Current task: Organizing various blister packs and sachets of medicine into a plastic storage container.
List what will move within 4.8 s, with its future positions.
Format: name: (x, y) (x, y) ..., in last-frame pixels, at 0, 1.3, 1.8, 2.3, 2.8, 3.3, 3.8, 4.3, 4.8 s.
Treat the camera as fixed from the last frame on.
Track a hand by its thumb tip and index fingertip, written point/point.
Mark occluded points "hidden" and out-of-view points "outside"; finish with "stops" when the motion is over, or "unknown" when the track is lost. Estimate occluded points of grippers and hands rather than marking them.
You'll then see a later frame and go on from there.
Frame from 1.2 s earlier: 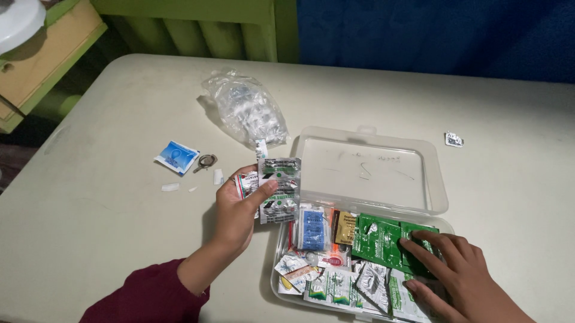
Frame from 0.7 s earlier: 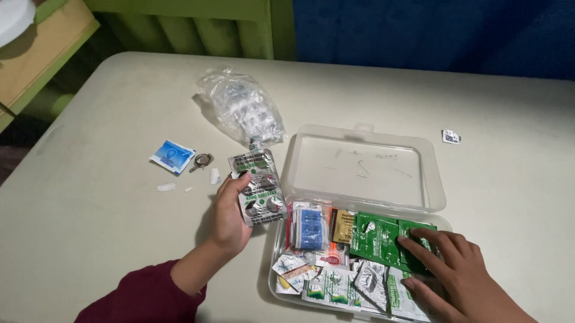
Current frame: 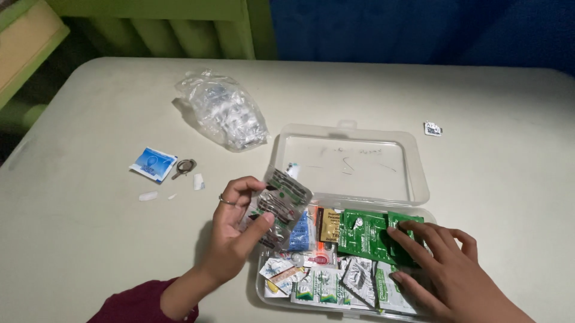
silver and green blister packs: (279, 209) (412, 221) (409, 223) (419, 229) (405, 230) (390, 238) (389, 227) (396, 231) (396, 231)
left hand: (268, 216)/(263, 188) (387, 237)/(392, 187) (376, 240)/(384, 213) (379, 254)/(381, 235) (370, 247)/(372, 223) (360, 242)/(358, 218) (358, 239)/(370, 221) (372, 250)/(388, 238) (253, 114)/(222, 75)
right hand: (398, 275)/(390, 226) (450, 240)/(450, 216) (460, 227)/(459, 206) (435, 262)/(447, 228) (421, 261)/(431, 226) (410, 276)/(400, 237) (418, 249)/(398, 229) (458, 220)/(441, 197) (443, 194)/(432, 189)

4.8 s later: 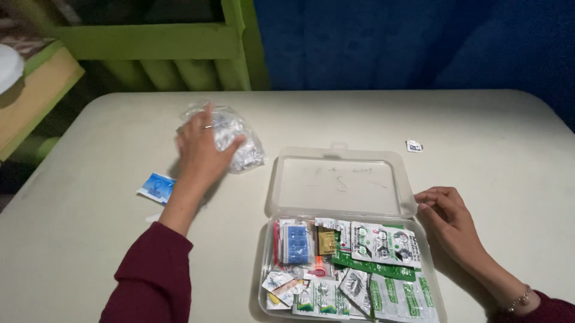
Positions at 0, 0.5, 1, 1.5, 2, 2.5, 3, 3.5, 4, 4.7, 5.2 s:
white wrapper scrap: (201, 204) (201, 204) (201, 204) (198, 206) (195, 209) (165, 218) hidden hidden hidden hidden hidden
left hand: (243, 142)/(214, 108) (205, 129)/(189, 146) (189, 170)/(186, 169) (195, 212)/(197, 202) (195, 198)/(199, 201) (160, 219)/(166, 210) (162, 214)/(172, 208) (148, 231)/(147, 212) (146, 225)/(145, 221) (153, 219)/(153, 217) (155, 217)/(153, 215)
right hand: (424, 208)/(414, 203) (420, 213)/(414, 203) (412, 218)/(408, 205) stops

